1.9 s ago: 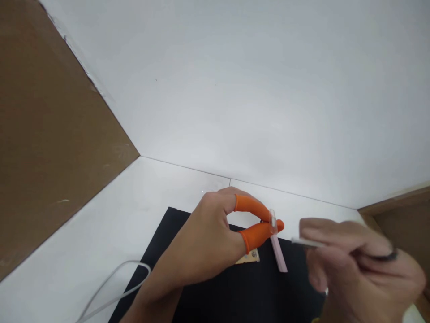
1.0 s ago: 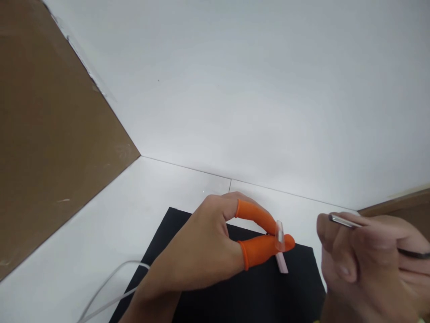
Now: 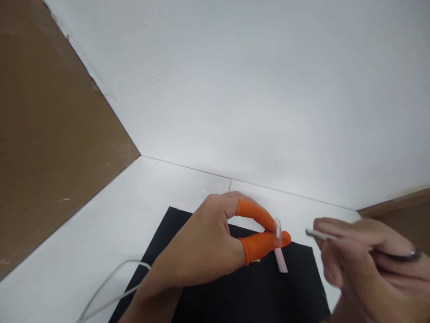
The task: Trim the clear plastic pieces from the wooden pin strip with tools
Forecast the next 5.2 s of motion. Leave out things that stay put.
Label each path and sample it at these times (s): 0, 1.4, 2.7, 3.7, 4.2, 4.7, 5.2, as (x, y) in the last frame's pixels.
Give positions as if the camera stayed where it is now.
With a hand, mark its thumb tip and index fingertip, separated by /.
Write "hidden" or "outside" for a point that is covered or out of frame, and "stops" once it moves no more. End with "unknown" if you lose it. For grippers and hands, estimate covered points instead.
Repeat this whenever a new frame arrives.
slim metal trimming tool: (359, 246) (349, 256) (371, 245) (360, 245) (364, 243) (360, 248) (357, 243)
right hand: (324, 234)/(324, 231) (321, 250)/(322, 244) (350, 236)/(338, 232) (323, 227)/(327, 225) (316, 224)/(327, 218) (314, 229)/(323, 227) (313, 226)/(321, 223)

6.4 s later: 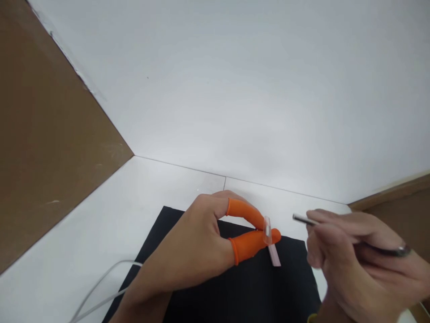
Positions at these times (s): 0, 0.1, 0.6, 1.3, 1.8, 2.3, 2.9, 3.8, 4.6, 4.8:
slim metal trimming tool: (348, 236) (340, 258) (342, 263) (343, 230) (348, 237) (357, 236) (338, 262) (317, 258) (308, 261) (309, 261)
clear plastic nail tip on metal pin: (267, 230) (268, 229) (269, 229) (270, 229) (270, 232) (271, 232) (270, 231) (255, 263) (252, 252) (253, 252)
left hand: (274, 236)/(270, 237) (275, 235)/(271, 236) (275, 234)/(274, 234) (274, 235)/(276, 235) (274, 235)/(277, 237) (272, 236)/(276, 237) (275, 238)/(276, 241) (248, 262)/(254, 264) (243, 254)/(247, 257) (246, 257)/(248, 258)
right hand: (305, 223)/(316, 219) (296, 242)/(303, 242) (297, 245)/(303, 245) (301, 219)/(307, 210) (307, 224)/(319, 217) (313, 220)/(322, 214) (297, 243)/(299, 241) (303, 249)/(304, 248) (302, 259)/(296, 255) (302, 259)/(296, 256)

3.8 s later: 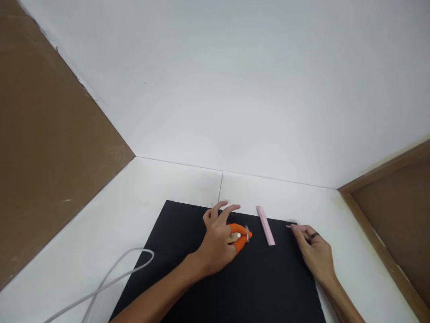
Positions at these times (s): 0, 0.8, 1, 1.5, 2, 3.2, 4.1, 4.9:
slim metal trimming tool: (302, 231) (293, 226) (296, 226) (301, 226) (307, 230) (312, 234) stops
left hand: (242, 235)/(246, 236) (239, 232)/(242, 234) (241, 234)/(243, 235) (247, 232)/(245, 233) (246, 240)/(244, 227) (250, 232)/(242, 236) (258, 236)/(248, 223) (255, 230)/(248, 220)
right hand: (290, 225)/(292, 225) (288, 231)/(285, 231) (288, 231)/(285, 231) (289, 232)/(286, 232) (290, 232)/(287, 232) stops

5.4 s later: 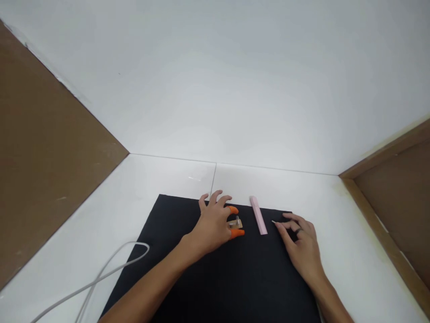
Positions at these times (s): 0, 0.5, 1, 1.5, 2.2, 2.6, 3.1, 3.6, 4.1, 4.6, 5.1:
slim metal trimming tool: (288, 227) (286, 226) (285, 225) (277, 222) (277, 222) hidden hidden hidden hidden hidden hidden
clear plastic nail tip on metal pin: (238, 222) (239, 223) (239, 222) (241, 222) (239, 224) (240, 224) (239, 224) (238, 225) (238, 222) (243, 253) (253, 250)
left hand: (244, 237)/(237, 218) (242, 230)/(238, 223) (238, 225)/(239, 222) (243, 225)/(240, 223) (241, 227)/(241, 225) (246, 231)/(240, 225) (244, 230)/(239, 226) (243, 231)/(239, 227) (243, 230)/(237, 223) (246, 256)/(247, 245) (256, 257)/(259, 246)
right hand: (277, 224)/(280, 219) (276, 224)/(280, 221) (276, 224)/(280, 220) (275, 228)/(273, 222) (249, 248)/(243, 229) (249, 248)/(242, 228) (249, 252)/(242, 230) (248, 253)/(241, 233) (254, 245)/(251, 234) (254, 254)/(241, 247) (261, 252)/(248, 241)

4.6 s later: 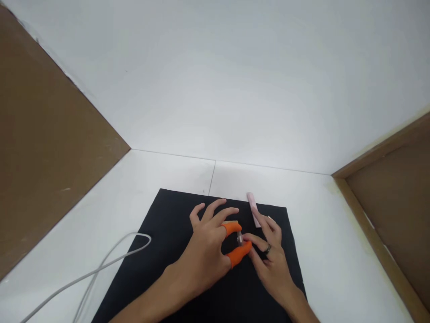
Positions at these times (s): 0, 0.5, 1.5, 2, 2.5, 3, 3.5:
clear plastic nail tip on metal pin: (240, 238) (249, 236) (250, 236) (249, 230) (250, 233) (236, 249) (222, 280)
left hand: (243, 240)/(244, 230) (252, 242)/(255, 231) (245, 242)/(248, 236) (246, 240)/(249, 234) (243, 241)/(249, 238) (238, 263)/(239, 249) (224, 282)/(227, 262)
right hand: (249, 240)/(238, 233) (256, 239)/(245, 229) (252, 235)/(244, 231) (254, 235)/(246, 231) (253, 240)/(247, 235) (245, 254)/(233, 246) (235, 277)/(217, 266)

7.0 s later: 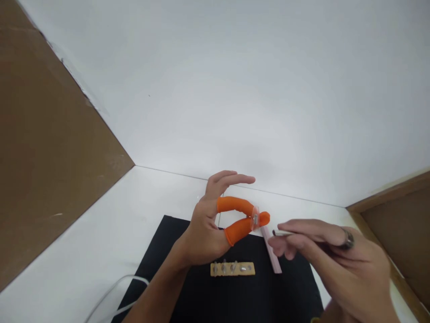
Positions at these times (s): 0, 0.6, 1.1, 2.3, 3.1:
slim metal trimming tool: (312, 237) (357, 244) (331, 248) (342, 234) (338, 243)
clear plastic nail tip on metal pin: (255, 219) (263, 224) stops
left hand: (257, 220)/(256, 223) (266, 229)/(259, 231) (265, 228)/(261, 231) stops
right hand: (283, 233)/(278, 231) (311, 226)/(324, 220) (292, 232)/(289, 237) (310, 221)/(321, 216) (323, 229)/(321, 224)

